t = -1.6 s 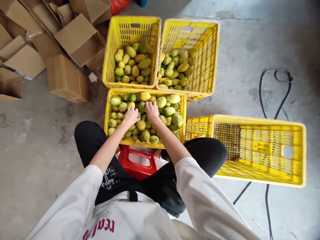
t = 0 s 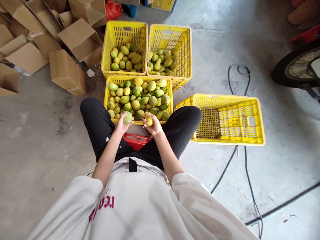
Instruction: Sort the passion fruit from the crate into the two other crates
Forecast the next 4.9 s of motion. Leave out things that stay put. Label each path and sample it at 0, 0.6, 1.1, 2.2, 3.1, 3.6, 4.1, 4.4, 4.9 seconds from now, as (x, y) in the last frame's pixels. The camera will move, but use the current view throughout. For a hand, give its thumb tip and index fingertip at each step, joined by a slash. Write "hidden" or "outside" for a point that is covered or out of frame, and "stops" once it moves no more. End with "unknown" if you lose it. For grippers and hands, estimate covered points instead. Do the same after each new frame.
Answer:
glossy yellow passion fruit: (149, 121) (147, 121) (145, 115) (146, 121) (145, 117) (145, 117) (149, 113) (148, 117) (152, 116)
left hand: (127, 110)/(127, 113) (127, 109)/(130, 113) (126, 110)/(130, 112) (128, 111)/(130, 113) (125, 112)/(130, 109) (128, 111)/(130, 111) (129, 112)/(129, 107) (131, 112)/(131, 111) (136, 117)/(132, 109)
right hand: (145, 113)/(147, 113) (146, 112)/(147, 113) (148, 110)/(146, 109) (144, 111)/(146, 113) (147, 112)/(147, 111) (144, 113)/(146, 112) (151, 110)/(152, 109) (148, 111)/(150, 112) (152, 109)/(150, 110)

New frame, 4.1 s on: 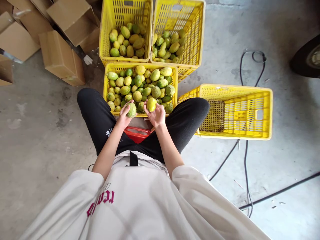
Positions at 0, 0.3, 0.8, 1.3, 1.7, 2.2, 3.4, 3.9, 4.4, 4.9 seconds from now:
glossy yellow passion fruit: (151, 105) (150, 110) (154, 108) (149, 107) (147, 110) (147, 107) (148, 108) (147, 107) (147, 108) (149, 110)
left hand: (130, 104)/(130, 98) (132, 104)/(132, 102) (137, 109)/(133, 101) (133, 106)/(134, 102) (139, 112)/(135, 107) (130, 104)/(132, 98) (137, 107)/(135, 103) (136, 108)/(131, 102) (138, 110)/(134, 102) (135, 105)/(134, 102)
right hand: (153, 102)/(154, 101) (150, 103)/(152, 104) (155, 101)/(153, 102) (154, 100)/(152, 103) (147, 103)/(147, 103) (149, 102)/(148, 100) (147, 103)/(149, 102) (150, 102)/(149, 99) (147, 103)/(148, 99) (147, 103)/(148, 102)

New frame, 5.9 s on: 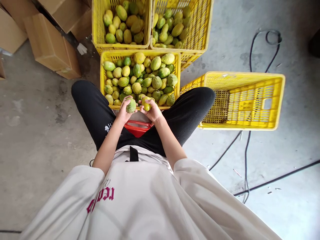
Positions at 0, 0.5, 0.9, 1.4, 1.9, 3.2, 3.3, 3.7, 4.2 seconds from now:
glossy yellow passion fruit: (146, 103) (146, 99) (151, 100) (153, 99) (149, 99) (150, 98) (148, 97) (147, 99) (145, 96)
left hand: (130, 98)/(130, 96) (122, 97)/(128, 93) (126, 94)/(129, 95) (122, 95)/(127, 94) (122, 94)/(127, 93) (124, 96)/(129, 92) (126, 95)/(128, 92) (124, 95)/(127, 95) (117, 96)/(126, 94)
right hand: (143, 99)/(144, 98) (150, 93)/(148, 93) (153, 90)/(149, 95) (158, 90)/(150, 92) (147, 94)/(149, 92) (154, 92)/(150, 90) (153, 92)/(149, 90) (146, 95)/(147, 92) (146, 95)/(148, 85)

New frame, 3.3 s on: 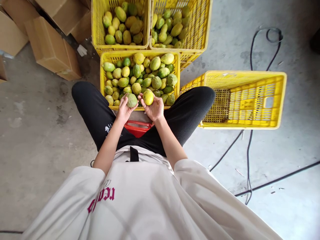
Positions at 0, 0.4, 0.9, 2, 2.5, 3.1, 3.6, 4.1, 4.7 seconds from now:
left hand: (126, 96)/(128, 92) (124, 96)/(127, 96) (116, 97)/(126, 95) (128, 97)/(132, 96) (126, 97)/(129, 94) (124, 99)/(129, 95) (122, 98)/(129, 93) (124, 96)/(128, 95) (123, 96)/(128, 93)
right hand: (152, 92)/(149, 90) (146, 95)/(146, 92) (146, 95)/(148, 85) (146, 94)/(145, 94) (147, 93)/(149, 92) (147, 94)/(147, 91) (146, 94)/(145, 95) (147, 94)/(147, 95) (145, 97)/(146, 94)

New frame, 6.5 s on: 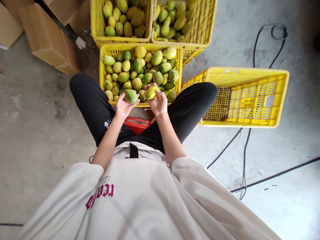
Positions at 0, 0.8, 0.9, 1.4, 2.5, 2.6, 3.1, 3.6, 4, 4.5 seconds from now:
rough green passion fruit: (131, 97) (131, 98) (130, 99) (132, 100) (130, 98) (131, 101) (131, 105) (133, 93) outside outside
glossy yellow passion fruit: (151, 93) (155, 92) (158, 97) (150, 96) (146, 96) (147, 102) (157, 80) (179, 20) stops
left hand: (123, 92)/(129, 88) (123, 91)/(129, 88) (123, 91)/(130, 89) (126, 93)/(132, 89) (129, 91)/(128, 92) (132, 91)/(129, 95) (127, 99)/(129, 97) (130, 79)/(129, 79) (128, 61)/(129, 53) (136, 108)/(134, 104)
right hand: (157, 85)/(154, 84) (160, 85)/(156, 87) (160, 86)/(157, 88) (154, 88)/(152, 89) (147, 92)/(147, 91) (145, 95)/(146, 95) (163, 73)/(161, 71) (157, 92)/(159, 87) (154, 92)/(157, 90) (151, 93)/(153, 91)

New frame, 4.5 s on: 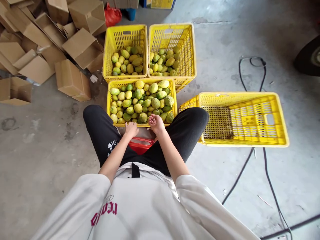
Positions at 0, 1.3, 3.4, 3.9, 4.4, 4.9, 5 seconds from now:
dull yellow passion fruit: hidden (127, 117) (123, 114) (136, 109) (148, 110) (147, 106) (148, 103)
round pale yellow passion fruit: (138, 108) (138, 108) (138, 108) (136, 109) (135, 111) (133, 112) (128, 114)
right hand: (151, 116)/(153, 114) (151, 117)/(152, 116) (122, 118)/(120, 113) (137, 114)/(136, 105) (144, 113)/(148, 106) (141, 106)/(145, 103) (140, 103)/(145, 100)

